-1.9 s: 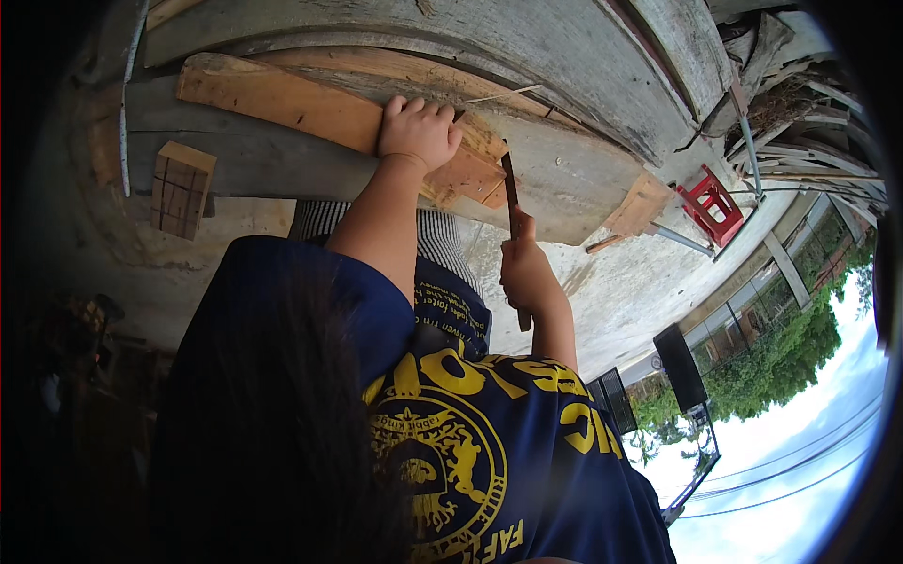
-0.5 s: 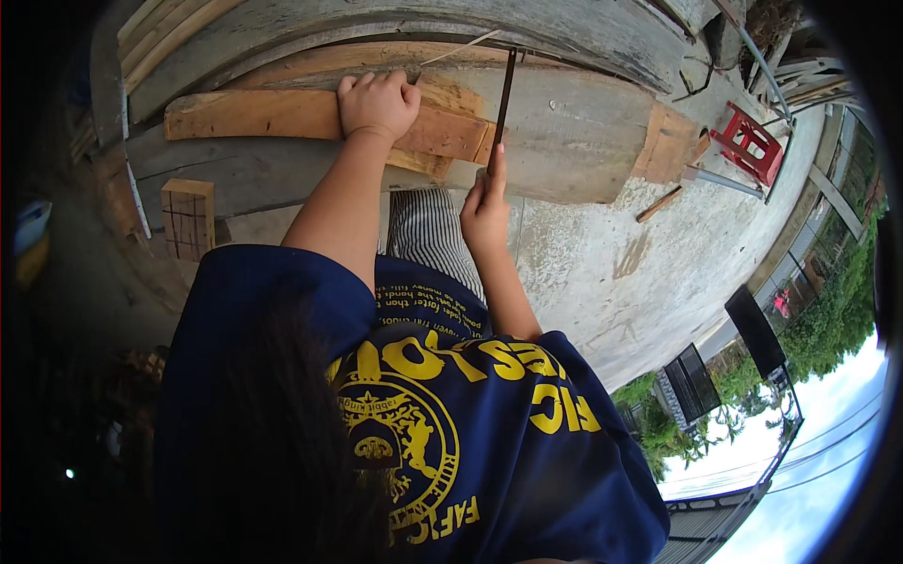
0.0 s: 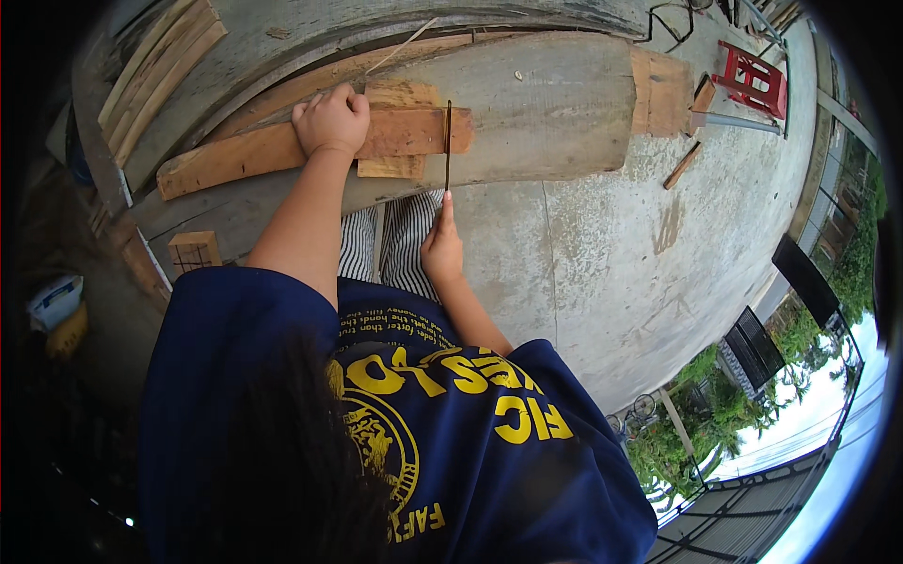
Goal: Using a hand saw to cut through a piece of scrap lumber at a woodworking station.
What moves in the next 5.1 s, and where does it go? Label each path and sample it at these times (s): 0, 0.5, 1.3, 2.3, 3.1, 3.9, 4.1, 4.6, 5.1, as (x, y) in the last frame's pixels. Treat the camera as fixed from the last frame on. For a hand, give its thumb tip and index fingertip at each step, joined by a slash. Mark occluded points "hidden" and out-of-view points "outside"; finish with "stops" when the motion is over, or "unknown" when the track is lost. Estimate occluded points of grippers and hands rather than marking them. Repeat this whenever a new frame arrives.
long orange-brown wooden plank: (310, 138) (308, 132) (302, 129) stops
thin dark hand saw blade: (447, 166) (444, 154) (520, 230) (452, 181) (446, 152) (456, 174) (457, 161) (451, 120) (451, 119)
left hand: (354, 95)/(348, 106) (352, 90)/(347, 96) (312, 139)/(336, 100) (326, 131)/(340, 102) stops
right hand: (434, 222)/(452, 188) (435, 220)/(452, 185) (501, 284)/(523, 260) (434, 261)/(454, 208) (442, 230)/(456, 168) (453, 247)/(463, 193) (451, 231)/(462, 178) (441, 199)/(456, 149) (443, 192)/(456, 150)

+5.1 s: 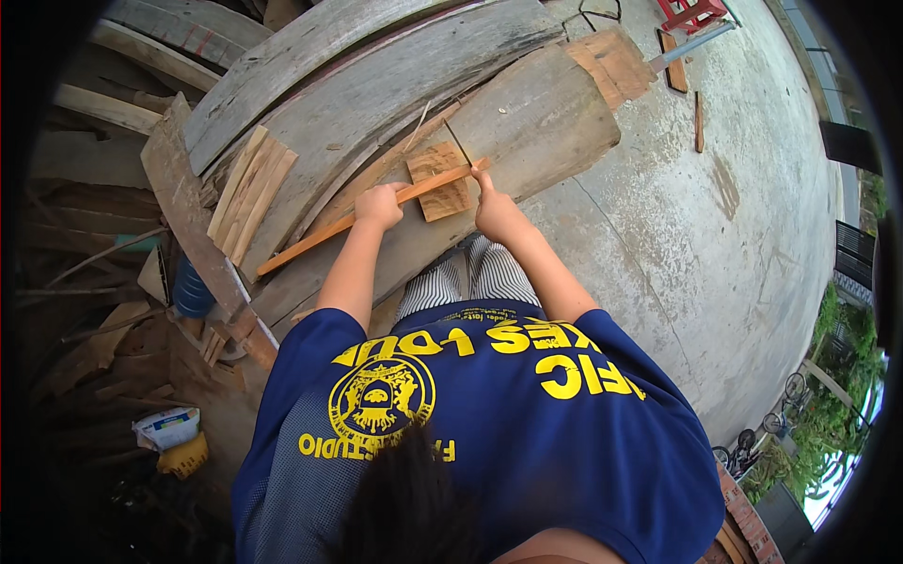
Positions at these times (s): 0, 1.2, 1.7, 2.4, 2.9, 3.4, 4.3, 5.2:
long orange-brown wooden plank: (372, 209) (371, 212) (369, 212) (368, 206) (372, 214) (384, 227) (390, 253) (390, 253)
thin dark hand saw blade: (467, 157) (492, 198) (483, 194) (530, 242) (540, 224) (522, 202) (525, 204) (534, 191)
left hand: (393, 208)/(406, 189) (393, 210)/(405, 189) (390, 211)/(403, 190) (387, 205)/(400, 187) (393, 213)/(405, 190) (407, 233)/(407, 197) outside outside
right hand: (488, 208)/(482, 177) (513, 247)/(508, 216) (503, 243)/(497, 208) (544, 294)/(541, 261) (547, 280)/(551, 246) (549, 255)/(542, 222) (557, 221)/(535, 205) (569, 211)/(546, 192)

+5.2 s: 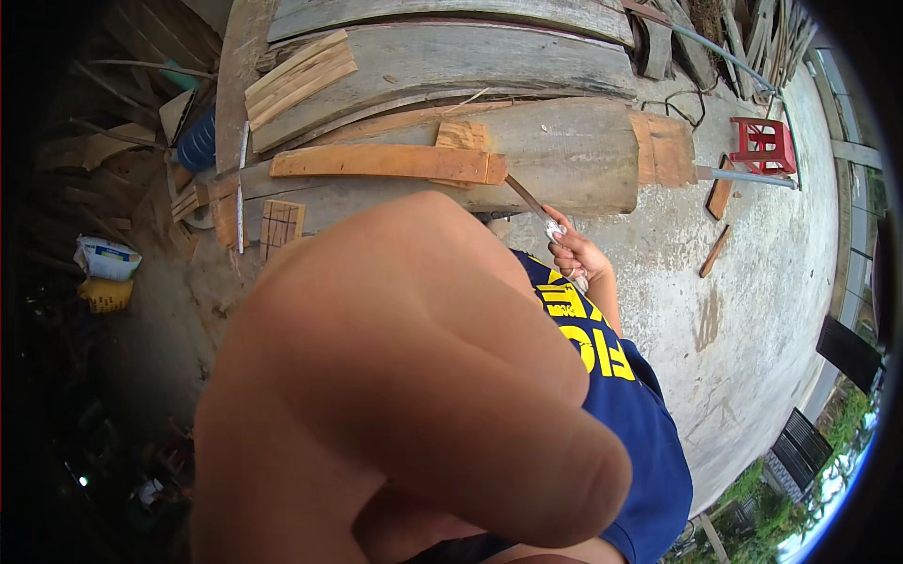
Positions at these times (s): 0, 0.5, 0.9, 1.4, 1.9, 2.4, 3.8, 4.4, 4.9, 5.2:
thin dark hand saw blade: (533, 203) (532, 169) (493, 163) (493, 164) (495, 155) (495, 155) (497, 193) (496, 194) (496, 187) (489, 166)
left hand: (481, 543)/outside (429, 137)/(410, 108) (408, 169)/(398, 140) (409, 168)/(401, 139) unknown
right hand: (555, 234)/(544, 211) (529, 212)/(538, 183) (492, 205)/(501, 176) (485, 208)/(498, 181) (485, 203)/(500, 178) (487, 199)/(502, 174) (491, 234)/(502, 205) (492, 239)/(501, 209) (493, 228)/(500, 200) (486, 211)/(493, 186)

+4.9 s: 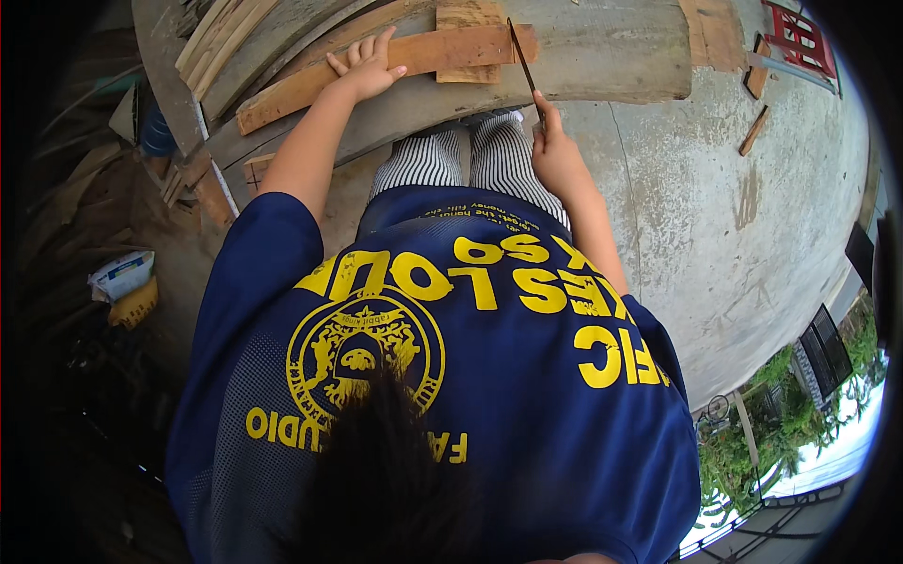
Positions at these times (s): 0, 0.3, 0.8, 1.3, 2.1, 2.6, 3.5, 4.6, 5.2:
long orange-brown wooden plank: (381, 61) (385, 58) (384, 58) (384, 62) (382, 63) (399, 59) (400, 63) stops
thin dark hand saw blade: (531, 78) (517, 52) (519, 51) (526, 48) (534, 75) (554, 89) (555, 92) (546, 69) (535, 42)
left hand: (401, 67)/(390, 31) (402, 67)/(393, 31) (405, 67)/(395, 33) (411, 68)/(401, 35) (420, 86)/(402, 35) (432, 47)/(412, 30) (397, 31)/(394, 40) (398, 36)/(396, 45) (401, 38)/(399, 48)
right hand: (536, 130)/(538, 94) (524, 109)/(526, 76) (521, 108)/(534, 78) (528, 90)/(535, 100) (535, 116)/(546, 122) (552, 131)/(561, 139) (554, 129)/(562, 139) (549, 106)/(555, 117) (536, 88)/(542, 97)

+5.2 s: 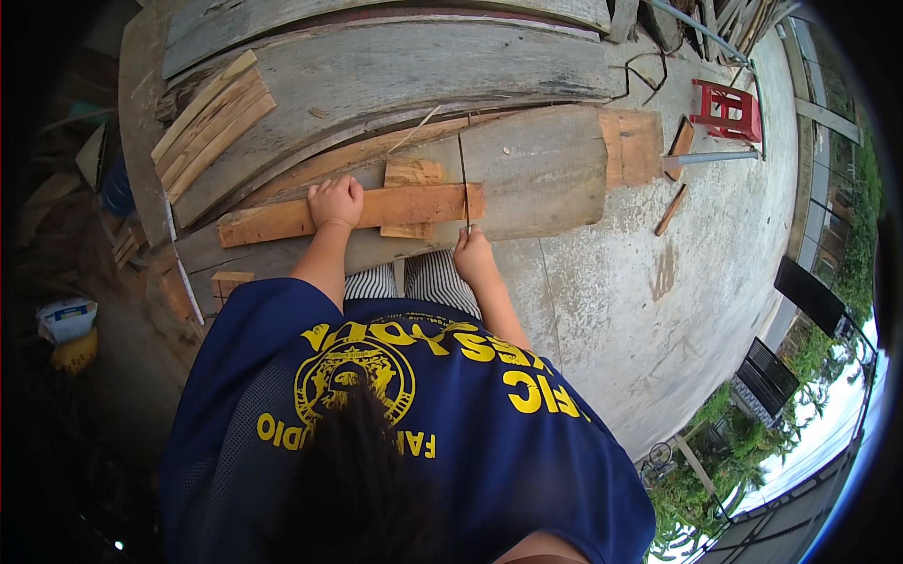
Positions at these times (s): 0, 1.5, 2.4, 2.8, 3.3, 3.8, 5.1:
thin dark hand saw blade: (466, 190) (466, 235) (474, 226) (478, 206) (475, 204) (488, 239) (478, 209)
right hand: (463, 236)/(467, 240) (454, 280)/(458, 281) (473, 266)/(476, 268) (468, 245)/(472, 252) (474, 245)/(481, 252) (483, 276)/(488, 281) (475, 246)/(482, 254)

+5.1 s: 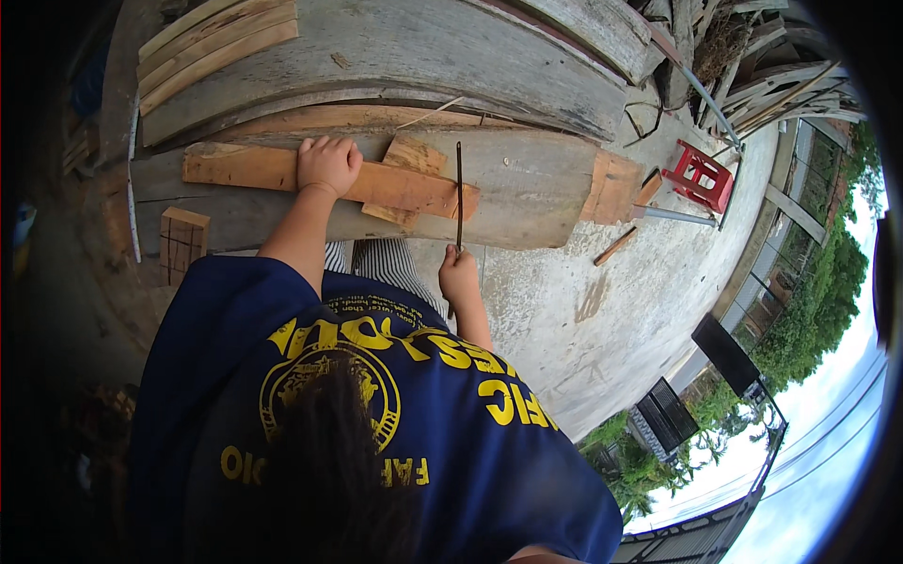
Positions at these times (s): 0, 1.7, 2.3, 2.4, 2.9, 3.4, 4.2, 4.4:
thin dark hand saw blade: (460, 207) (460, 238) (462, 234) (459, 222) (461, 238) (457, 238) (440, 244) (431, 235)
right hand: (448, 244)/(450, 252) (454, 272)/(456, 274) (454, 273)/(455, 274) (452, 262)/(452, 265) (452, 280)/(453, 285) (449, 281)/(449, 282) (429, 288)/(431, 287) (412, 278)/(413, 280)

